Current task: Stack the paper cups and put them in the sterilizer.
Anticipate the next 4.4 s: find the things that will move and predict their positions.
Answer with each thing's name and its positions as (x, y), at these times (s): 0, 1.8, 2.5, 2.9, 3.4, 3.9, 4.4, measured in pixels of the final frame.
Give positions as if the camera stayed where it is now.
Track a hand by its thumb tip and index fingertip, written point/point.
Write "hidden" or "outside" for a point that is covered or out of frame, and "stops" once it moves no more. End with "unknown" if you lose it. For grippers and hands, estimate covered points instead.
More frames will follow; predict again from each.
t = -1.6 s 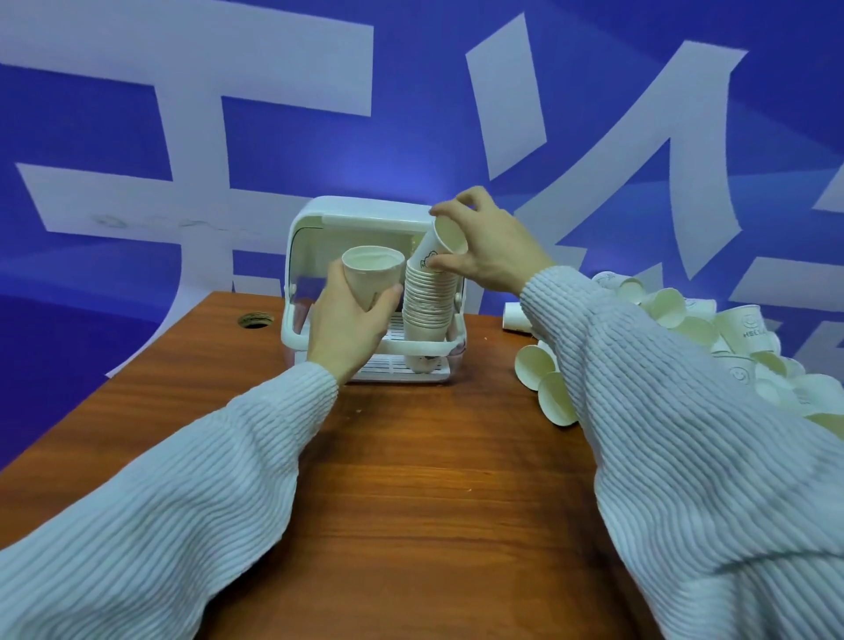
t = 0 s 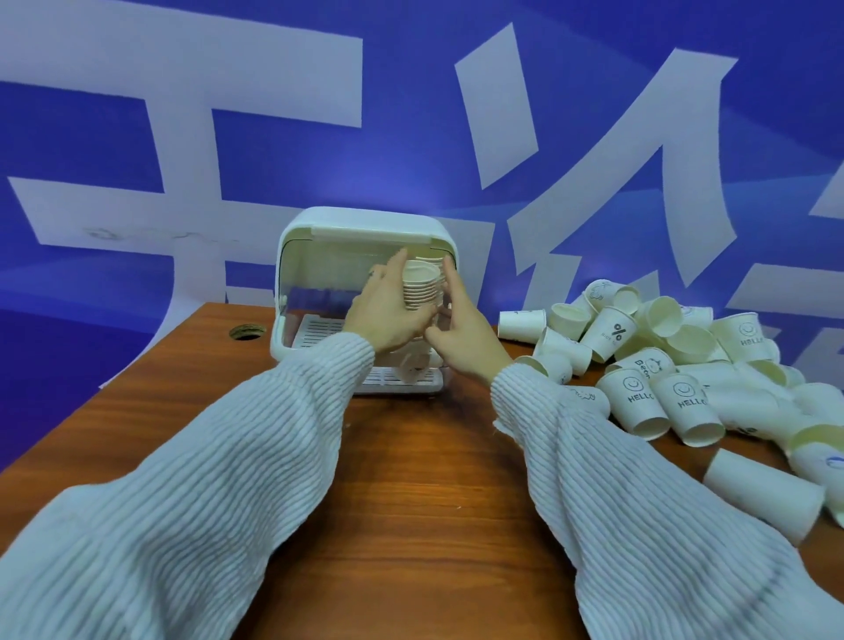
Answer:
stack of paper cups: (421, 310) (381, 289) stops
white paper cup: (584, 402) (637, 462) (356, 309) (342, 308) (385, 296) (427, 301) (448, 341)
paper cup with percent sign: (764, 494) (691, 509) (431, 313) (413, 326) (418, 327) (435, 356) (435, 356)
left hand: (433, 307)/(399, 250) (571, 436)/(563, 379) (374, 300)/(334, 265) (364, 303)/(327, 270) (399, 298)/(367, 260) (433, 297)/(409, 255) (461, 345)/(431, 320)
right hand: (423, 330)/(443, 255) (660, 457)/(682, 422) (433, 323)/(448, 279) (403, 348)/(409, 306) (434, 335)/(427, 338) (463, 319)/(454, 307) (531, 361)/(526, 353)

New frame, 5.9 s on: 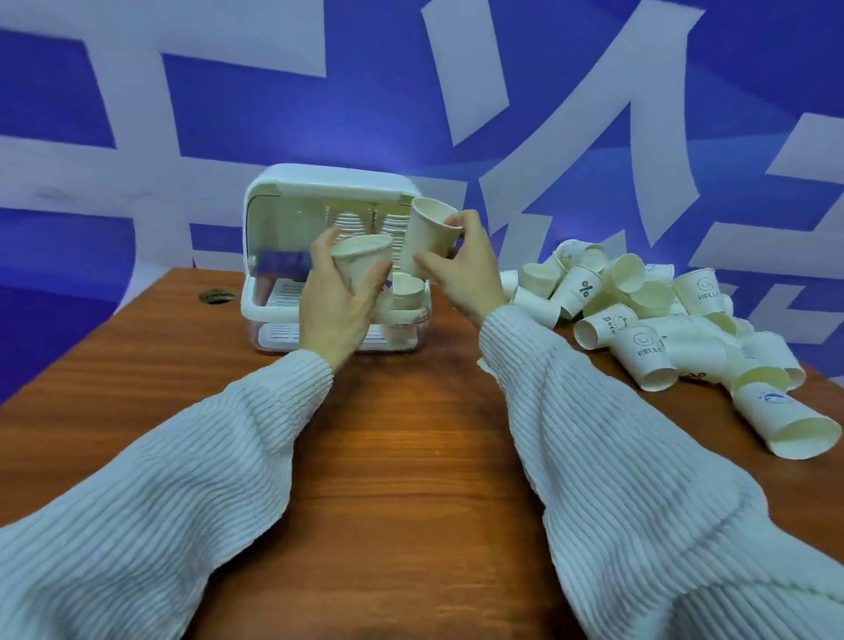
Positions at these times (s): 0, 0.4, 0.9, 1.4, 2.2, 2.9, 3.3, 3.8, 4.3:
white paper cup: (363, 263) (326, 259) (352, 234) (394, 279) hidden hidden hidden hidden hidden
paper cup with HELLO smiley: (430, 238) (383, 269) (385, 281) hidden hidden hidden hidden hidden hidden
paper cup with round dark logo: (535, 307) (535, 307) (535, 307) (535, 307) (496, 329) (514, 347) (409, 287) (327, 265) (354, 232)
paper cup with HELLO smiley: (645, 356) (645, 356) (645, 356) (645, 356) (645, 356) (635, 368) (518, 269) (390, 264) hidden
left hand: (387, 259)/(341, 227) (348, 258)/(302, 230) (377, 236)/(334, 211) (420, 274)/(378, 283) (514, 355)/(468, 272) (528, 370)/(503, 306) (436, 306)/(383, 252) (356, 278)/(289, 237) (378, 247)/(319, 199)
right hand: (417, 256)/(442, 230) (382, 284)/(390, 273) (385, 296)/(388, 255) (456, 298)/(467, 269) (491, 320)/(501, 301) (612, 366)/(653, 325) (502, 285)/(541, 230) (388, 270)/(388, 241) (375, 290)/(385, 254)

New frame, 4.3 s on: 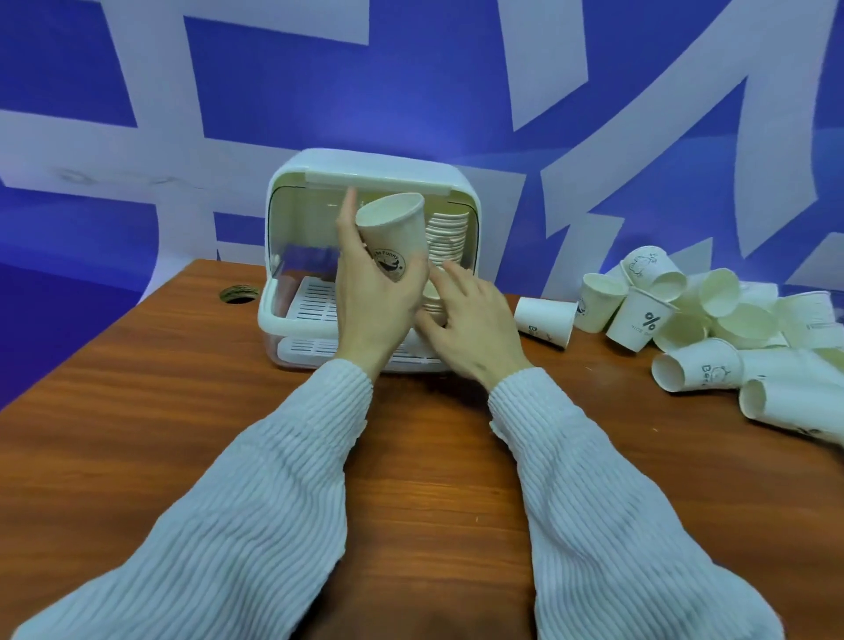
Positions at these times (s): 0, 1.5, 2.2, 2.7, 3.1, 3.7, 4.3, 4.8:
paper cup with small lettering: (545, 321) (577, 382) (586, 388) (417, 274) (386, 262) (437, 232) (440, 274) hidden
paper cup with Deer print: (696, 366) (696, 366) (669, 357) (495, 248) (442, 278) hidden hidden hidden
left hand: (422, 255)/(353, 194) (609, 402)/(563, 338) (616, 405)/(570, 341) (441, 273)/(391, 244) (405, 257)/(342, 225) (462, 236)/(408, 207) (462, 282)/(423, 261) (564, 402)/(561, 336)
right hand: (414, 304)/(427, 259) (639, 345)/(634, 340) (697, 364)/(700, 351) (529, 271)/(517, 259) (459, 292)/(434, 270) (455, 314)/(449, 274) (456, 315)/(464, 269) (638, 334)/(665, 298)

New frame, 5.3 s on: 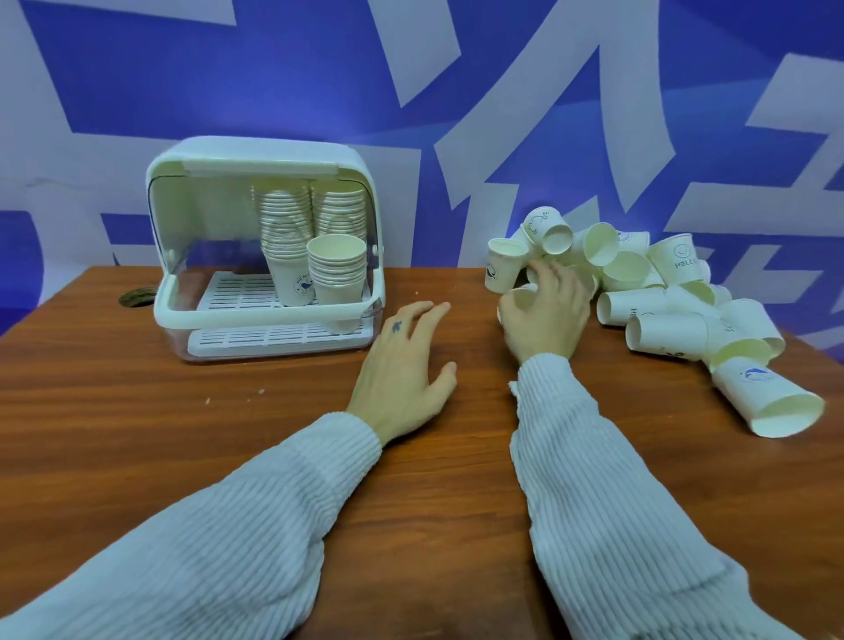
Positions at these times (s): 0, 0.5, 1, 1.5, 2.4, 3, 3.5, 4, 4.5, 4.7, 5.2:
paper cup with percent sign: (518, 303) (463, 324) (431, 329) (430, 331) (264, 263) (321, 189) (338, 206) (347, 249) hidden hidden hidden
paper cup with small dark logo: (504, 264) (504, 264) (506, 260) (500, 266) (334, 250) hidden hidden hidden hidden hidden hidden
paper cup with line drawing: (549, 230) (549, 230) (549, 230) (549, 230) (549, 230) (549, 230) (549, 230) (549, 230) (472, 356) (439, 339) (395, 317)
left hand: (452, 361)/(443, 302) (456, 376)/(437, 286) (444, 357)/(422, 299) (447, 354)/(415, 293) (304, 258)/(230, 231) (345, 190)/(280, 152) (353, 225)/(321, 178) (368, 254)/(327, 232) (429, 377)/(441, 298) (435, 383)/(432, 295) (411, 341)/(361, 284)
right hand: (517, 293)/(528, 270) (477, 315)/(463, 304) (495, 286)/(502, 256) (496, 280)/(494, 272) (346, 253)/(322, 245) (383, 270)/(371, 229) (386, 267)/(375, 230) (424, 270)/(435, 248) (439, 324)/(440, 327) (414, 316)/(409, 331) (398, 296)/(401, 273)

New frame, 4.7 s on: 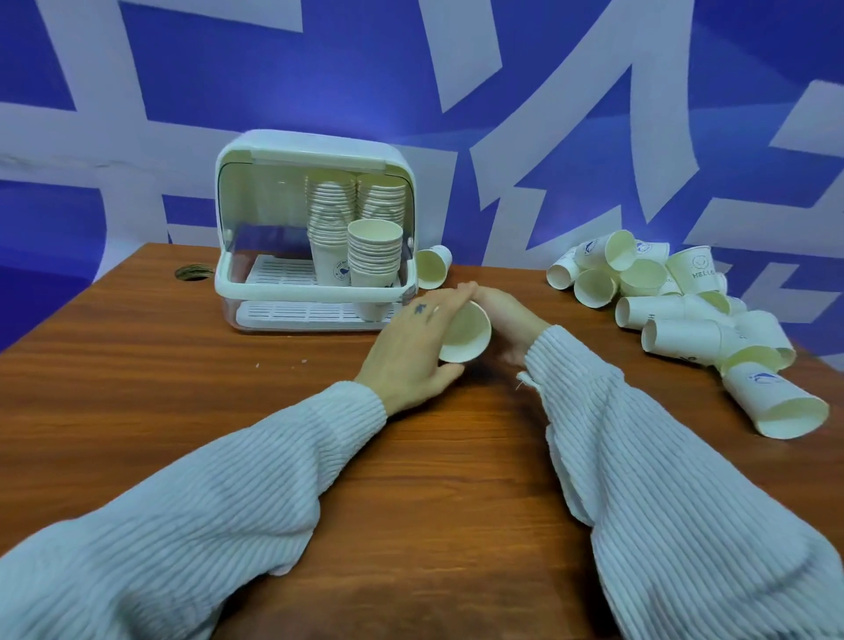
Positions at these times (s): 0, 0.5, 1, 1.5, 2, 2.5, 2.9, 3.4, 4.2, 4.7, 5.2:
paper cup with line drawing: (462, 331) (421, 305) (410, 297) (381, 293) (318, 198) (377, 221) (379, 233) hidden hidden hidden hidden
white paper cup: (431, 265) (434, 258) (460, 213) (381, 209) (375, 226) hidden hidden hidden hidden hidden hidden
paper cup with blue logo: (774, 400) (774, 400) (774, 400) (774, 400) (774, 400) (774, 400) (774, 400) (774, 400) (597, 364) (570, 339) (411, 240)
paper cup with percent sign: (682, 339) (682, 339) (682, 339) (682, 339) (682, 339) (682, 339) (682, 339) (682, 339) (682, 339) (667, 324) (459, 205)
left hand: (463, 365)/(466, 283) (444, 324)/(402, 270) (436, 315)/(390, 262) (412, 305)/(355, 258) (346, 203)/(281, 168) (391, 224)/(365, 197) (397, 245)/(373, 210) (634, 374)/(629, 334) (630, 400)/(621, 326) (603, 370)/(584, 300) (445, 258)/(399, 215)
right hand: (445, 304)/(439, 318) (428, 287)/(431, 267) (498, 213)/(494, 207) (416, 199)/(404, 182) (384, 223)/(374, 216) (397, 225)/(375, 239) (430, 244)/(424, 229) (673, 329)/(687, 313) (703, 334)/(710, 323) (702, 329)/(702, 317) (493, 214)/(490, 197)

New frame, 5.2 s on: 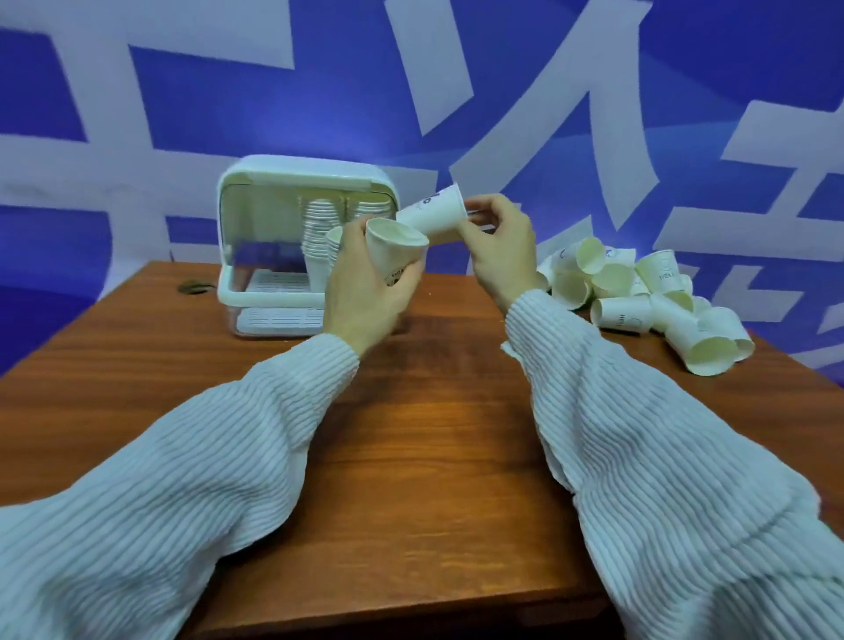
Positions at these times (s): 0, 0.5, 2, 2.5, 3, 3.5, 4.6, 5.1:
paper cup with blue logo: (393, 248) (278, 226) hidden hidden hidden hidden hidden hidden
paper cup with percent sign: (433, 215) (342, 229) hidden hidden hidden hidden hidden hidden
paper cup with HI lettering: (700, 347) (700, 347) (700, 347) (700, 347) (677, 342) (629, 343) hidden (504, 318)
paper cup with HELLO print: (622, 314) (622, 314) (622, 314) (622, 314) (622, 314) (622, 314) (533, 302) (517, 301)
left hand: (421, 261)/(379, 225) (300, 228)/(244, 195) (489, 286)/(472, 253) (643, 370)/(628, 332) unknown
right hand: (463, 222)/(460, 208) (361, 227)/(343, 223) (543, 295)/(537, 275) (706, 327)/(736, 344) (685, 328)/(688, 338) (659, 329)/(662, 349) (529, 335)/(525, 327) (523, 333)/(526, 344)

